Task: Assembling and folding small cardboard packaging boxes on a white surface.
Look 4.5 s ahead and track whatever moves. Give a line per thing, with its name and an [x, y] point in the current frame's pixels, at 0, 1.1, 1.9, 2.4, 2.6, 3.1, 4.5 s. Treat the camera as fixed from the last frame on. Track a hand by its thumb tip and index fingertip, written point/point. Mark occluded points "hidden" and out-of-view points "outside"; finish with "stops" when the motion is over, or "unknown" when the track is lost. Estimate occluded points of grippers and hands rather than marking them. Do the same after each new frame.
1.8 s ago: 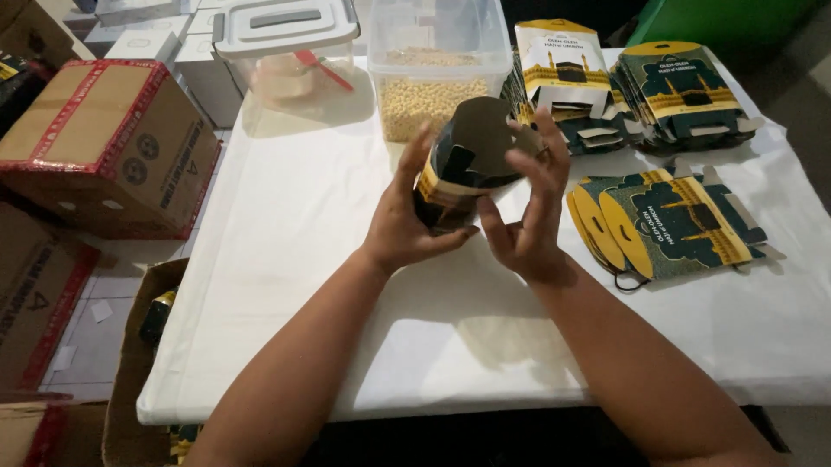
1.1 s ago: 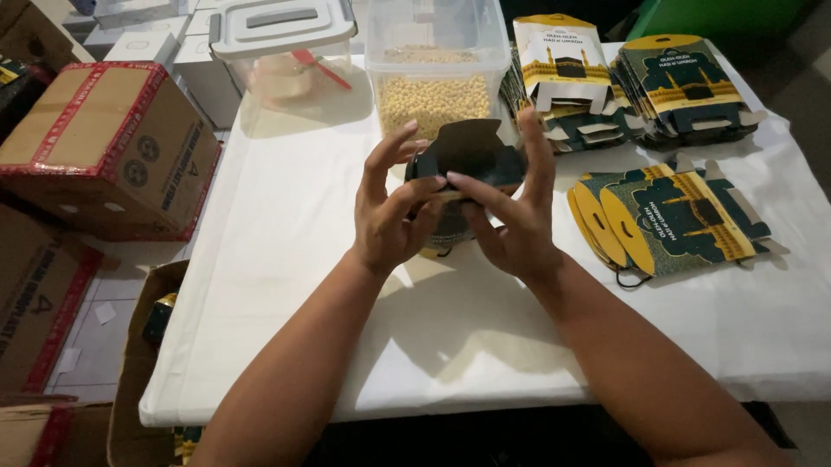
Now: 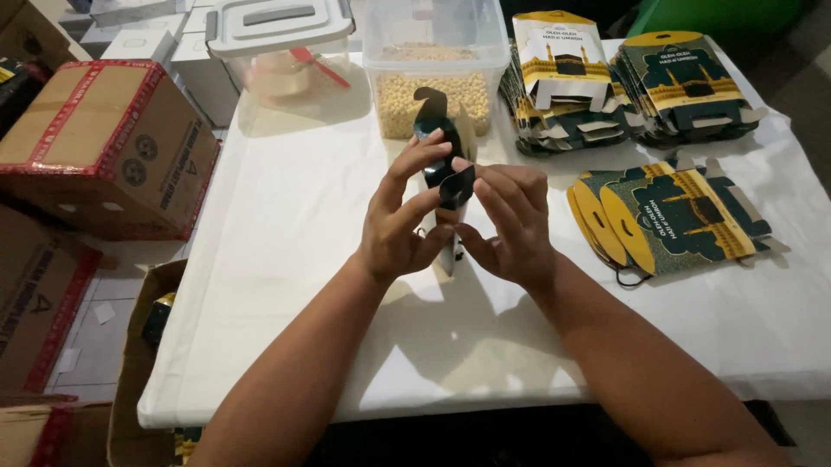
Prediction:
green and yellow cardboard gift box: [448, 182] [458, 182] [471, 164] [476, 167] [459, 172] [454, 175] [462, 170]
left hand: [458, 228]/[465, 189] [458, 215]/[447, 201] [434, 190]/[409, 136] [477, 218]/[478, 176] [471, 225]/[479, 192] [465, 214]/[469, 204] [442, 189]/[429, 175]
right hand: [453, 229]/[472, 179] [456, 208]/[474, 190] [499, 176]/[517, 141] [484, 210]/[479, 182] [477, 205]/[473, 195] [471, 207]/[475, 199] [486, 196]/[487, 169]

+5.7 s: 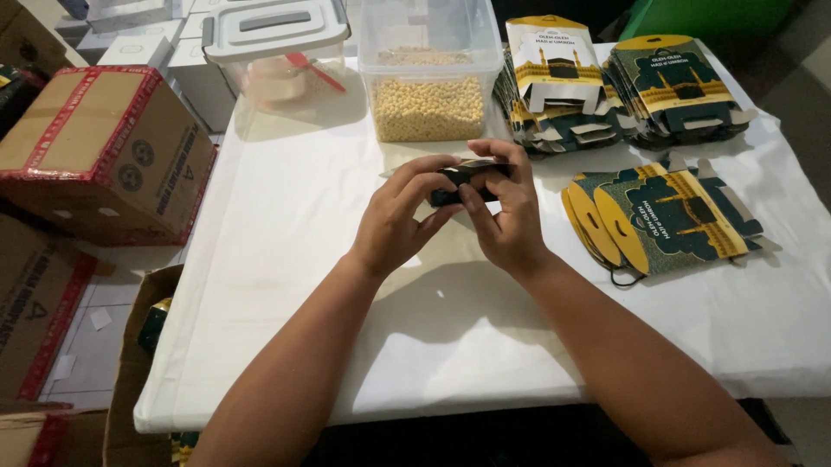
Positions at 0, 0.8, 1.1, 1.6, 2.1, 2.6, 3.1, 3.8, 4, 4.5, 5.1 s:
green and yellow cardboard gift box: [465, 182] [440, 172] [432, 176] [431, 183] [434, 180] [433, 176] [439, 164] [429, 165] [424, 169] [464, 194] [457, 183]
left hand: [461, 204]/[454, 186] [422, 174]/[430, 155] [425, 177]/[432, 156] [435, 193]/[437, 169] [455, 208]/[454, 186] [450, 189]/[441, 182] [426, 178]/[410, 155] [414, 184]/[377, 148] [466, 228]/[419, 146] [491, 249]/[460, 205] [482, 230]/[445, 194]
right hand: [464, 187]/[469, 200] [512, 183]/[493, 160] [464, 184]/[464, 172] [450, 198]/[450, 175] [452, 194]/[455, 178] [453, 197]/[452, 166] [471, 182]/[476, 149] [441, 222]/[468, 168] [443, 252]/[449, 189] [501, 214]/[479, 175] [458, 198]/[474, 137]

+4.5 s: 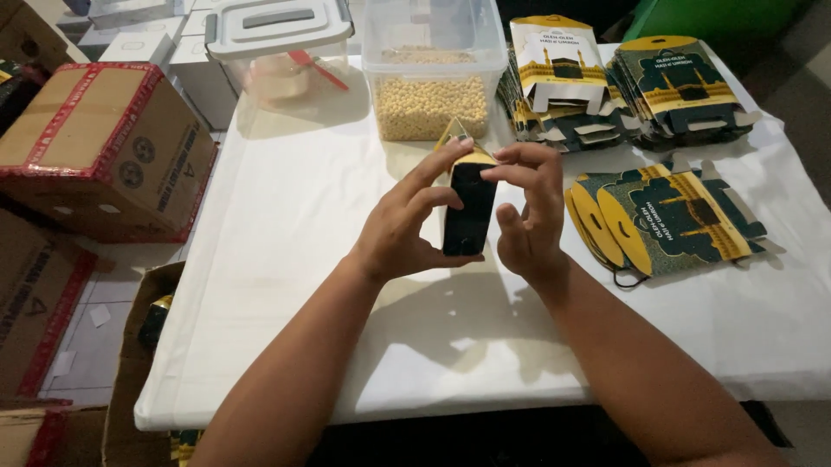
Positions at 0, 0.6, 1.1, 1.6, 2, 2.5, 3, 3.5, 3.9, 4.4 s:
green and yellow cardboard gift box: [467, 195] [460, 184] [457, 173] [447, 174] [464, 180] [458, 181] [462, 135] [464, 175] [437, 170] [440, 186]
left hand: [494, 250]/[463, 206] [485, 231]/[448, 194] [488, 233]/[452, 173] [433, 191]/[419, 134] [468, 269]/[419, 137] [456, 223]/[438, 176] [416, 165]/[381, 121] [427, 171]/[388, 121] [465, 224]/[388, 109] [439, 209]/[429, 128]
right hand: [505, 215]/[483, 176] [461, 199]/[478, 138] [459, 211]/[485, 136] [459, 205]/[488, 141] [466, 249]/[519, 133] [468, 224]/[490, 174] [491, 155]/[559, 121] [488, 167]/[524, 121] [487, 176]/[470, 152] [519, 171]/[510, 169]

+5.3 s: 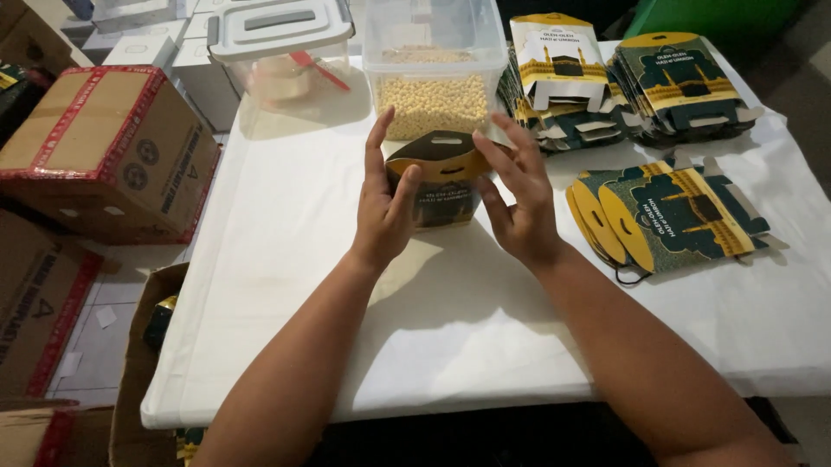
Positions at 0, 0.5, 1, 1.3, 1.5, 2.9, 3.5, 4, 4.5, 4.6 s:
green and yellow cardboard gift box: [439, 179] [441, 181] [442, 181] [444, 183] [442, 183] [441, 188] [432, 156] [363, 191] [44, 270] [87, 298]
left hand: [413, 167]/[381, 107] [408, 166]/[388, 108] [407, 171]/[400, 116] [403, 167]/[404, 113] [400, 165]/[406, 112] [414, 164]/[406, 171] [427, 197]/[400, 141] [333, 199]/[321, 172] outside [12, 291]/outside
right hand: [481, 176]/[473, 140] [479, 182]/[467, 160] [450, 198]/[437, 179] [467, 181]/[473, 162] [464, 186]/[478, 157] [469, 186]/[474, 153] [462, 169]/[470, 190] [451, 200]/[450, 194] [457, 207]/[451, 199] [460, 207]/[452, 198]

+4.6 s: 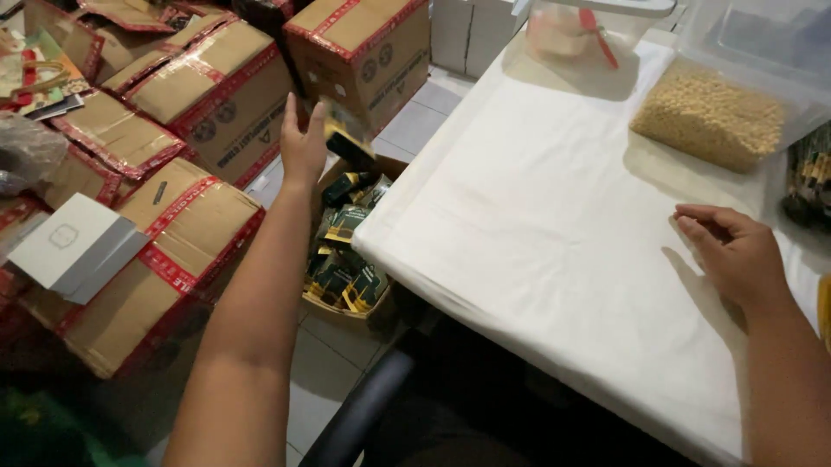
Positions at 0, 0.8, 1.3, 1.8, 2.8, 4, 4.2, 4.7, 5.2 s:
green and yellow cardboard gift box: outside outside outside outside [717, 167] [716, 194] [714, 196] [702, 185] [713, 163]
left hand: [319, 105]/[291, 95] [674, 207]/[680, 179] [679, 217]/[682, 193] [669, 222]/[677, 194] [690, 189]/[697, 139] [711, 204]/[733, 172] [708, 190]/[728, 180] [690, 159]/[702, 152] [725, 214]/[764, 167]
right hand: [684, 223]/[679, 211] [758, 219]/[771, 223] outside outside [768, 206]/[811, 150] [744, 209]/[787, 156] [728, 205]/[732, 175] [769, 210]/[777, 166] [701, 214]/[791, 182]

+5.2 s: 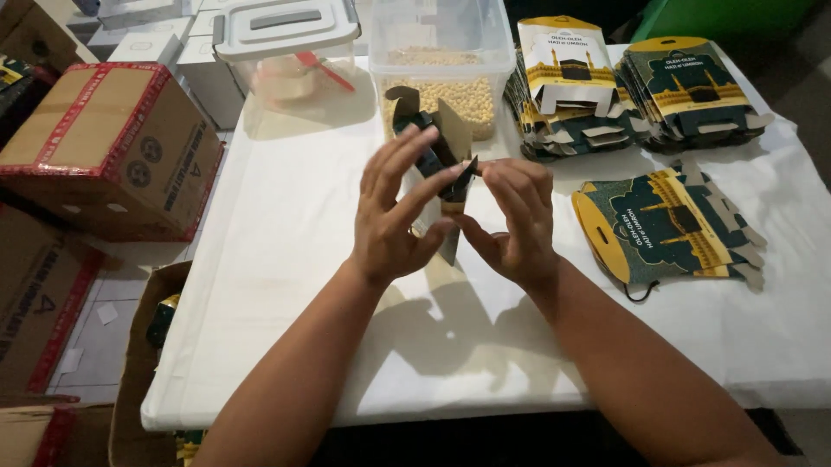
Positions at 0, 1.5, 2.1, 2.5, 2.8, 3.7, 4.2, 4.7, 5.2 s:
green and yellow cardboard gift box: [439, 169] [450, 174] [467, 160] [476, 170] [454, 168] [455, 172] [446, 156] [468, 179] [474, 182]
left hand: [457, 222]/[462, 168] [457, 216]/[445, 197] [442, 198]/[422, 148] [476, 227]/[473, 185] [470, 224]/[474, 201] [465, 213]/[458, 205] [436, 185]/[417, 150] [449, 196]/[447, 179] [470, 208]/[469, 177]
right hand: [453, 218]/[485, 172] [465, 216]/[468, 191] [493, 172]/[511, 133] [482, 206]/[470, 182] [467, 206]/[470, 195] [470, 211]/[475, 200] [470, 249]/[469, 177] [482, 187]/[484, 164] [472, 186]/[479, 192]

